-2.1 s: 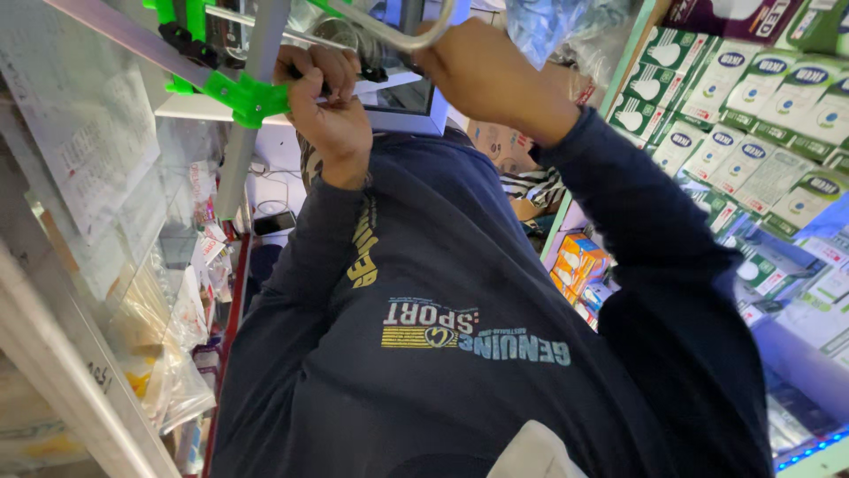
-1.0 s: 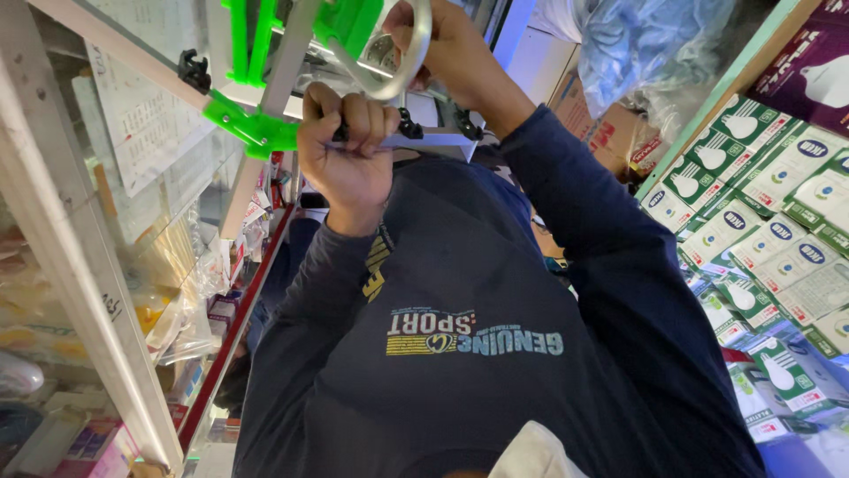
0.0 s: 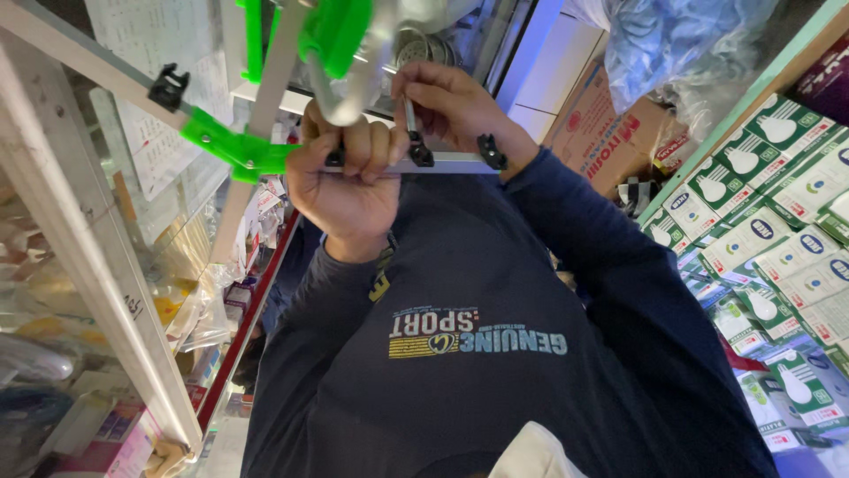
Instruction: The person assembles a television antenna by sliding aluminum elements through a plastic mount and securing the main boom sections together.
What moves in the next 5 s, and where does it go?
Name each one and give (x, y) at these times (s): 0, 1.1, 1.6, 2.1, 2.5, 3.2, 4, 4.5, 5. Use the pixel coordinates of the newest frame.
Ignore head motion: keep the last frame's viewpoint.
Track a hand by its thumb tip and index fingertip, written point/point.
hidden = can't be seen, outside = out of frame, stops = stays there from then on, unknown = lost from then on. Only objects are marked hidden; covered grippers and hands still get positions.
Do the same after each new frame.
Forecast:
aluminum TV antenna with green plastic mounts: (255, 149) (109, 113) (53, 44) (44, 108) (48, 113) (155, 245) (212, 267) (202, 275) (165, 309)
thin aluminum antenna rod: (409, 114) (446, 47) (537, 39) (548, 40) (546, 52) outside hidden hidden hidden
left hand: (321, 141)/(335, 138) (110, 31)/(255, 26) outside (122, 14)/(253, 21) (109, 27)/(247, 33) (224, 146)/(350, 132) (611, 220)/(543, 180) (604, 221)/(513, 180) (605, 240)/(545, 222)
right hand: (407, 86)/(389, 81) (464, 82)/(462, 39) (526, 63)/(539, 7) (547, 78)/outside (554, 99)/(507, 47) (554, 113)/(522, 47) (544, 88)/(519, 118) (534, 59)/(517, 61) (528, 26)/(511, 18)

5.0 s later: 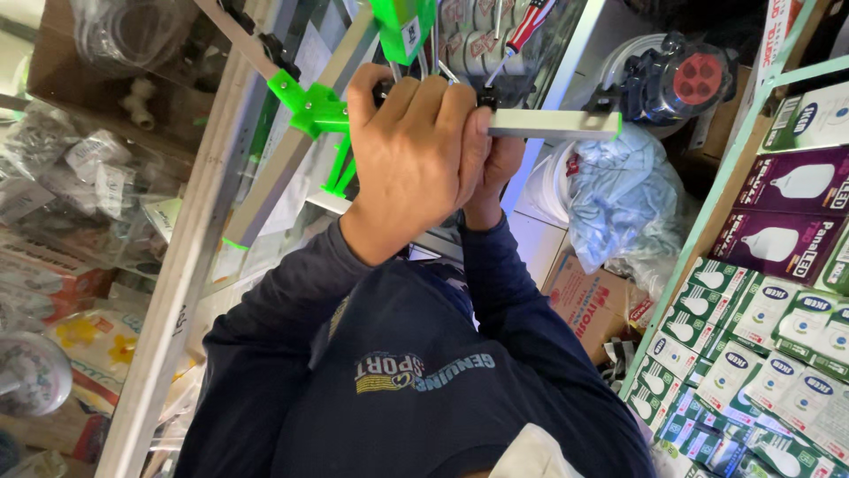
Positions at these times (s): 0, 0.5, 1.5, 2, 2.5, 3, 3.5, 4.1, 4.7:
aluminum TV antenna with green plastic mounts: (316, 109) (328, 112) (335, 102) (351, 104) (310, 112) (317, 108) (338, 87) (329, 148) (327, 186)
left hand: (483, 108)/(465, 113) (491, 89)/(468, 108) (492, 114)/(477, 109) (511, 107)/(493, 115) (449, 106)/(467, 86) (475, 135)/(474, 115) (475, 140)/(481, 82) (447, 238)/(429, 214) (418, 207)/(427, 202)
right hand: (480, 124)/(473, 125) (485, 115)/(477, 110) (493, 124)/(484, 116) (475, 118)/(491, 96) (464, 140)/(447, 130) (476, 153)/(456, 157) (468, 140)/(457, 129) (449, 177)/(436, 172) (421, 205)/(423, 189)

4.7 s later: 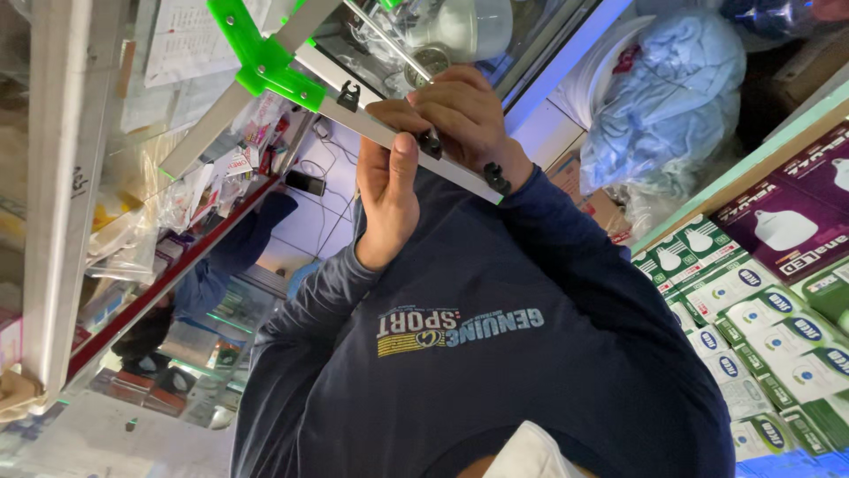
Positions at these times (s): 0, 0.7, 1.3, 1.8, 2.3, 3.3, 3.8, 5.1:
aluminum TV antenna with green plastic mounts: (268, 66) (273, 70) (300, 58) (311, 22) (306, 35) (319, 41) (317, 37) (321, 29)
left hand: (404, 139)/(420, 129) (409, 146)/(419, 138) (431, 186)/(450, 162) (409, 150)/(447, 121) (400, 169)/(447, 145) (425, 148)/(474, 138) (441, 171)/(432, 124) (443, 163)/(419, 121)
right hand: (411, 127)/(419, 108) (424, 130)/(418, 113) (439, 115)/(434, 99) (422, 127)/(427, 95) (453, 142)/(425, 135) (461, 119)/(441, 126) (487, 123)/(448, 112) (471, 123)/(442, 115)

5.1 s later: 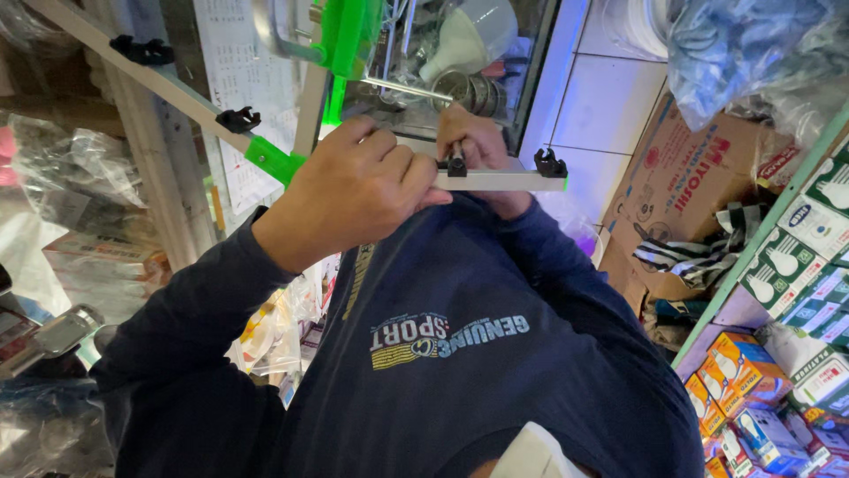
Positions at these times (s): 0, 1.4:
thin aluminum antenna rod: (456, 150) (423, 138)
left hand: (445, 198)/(404, 178) (431, 182)/(391, 169)
right hand: (463, 146)/(445, 150) (431, 179)/(417, 186)

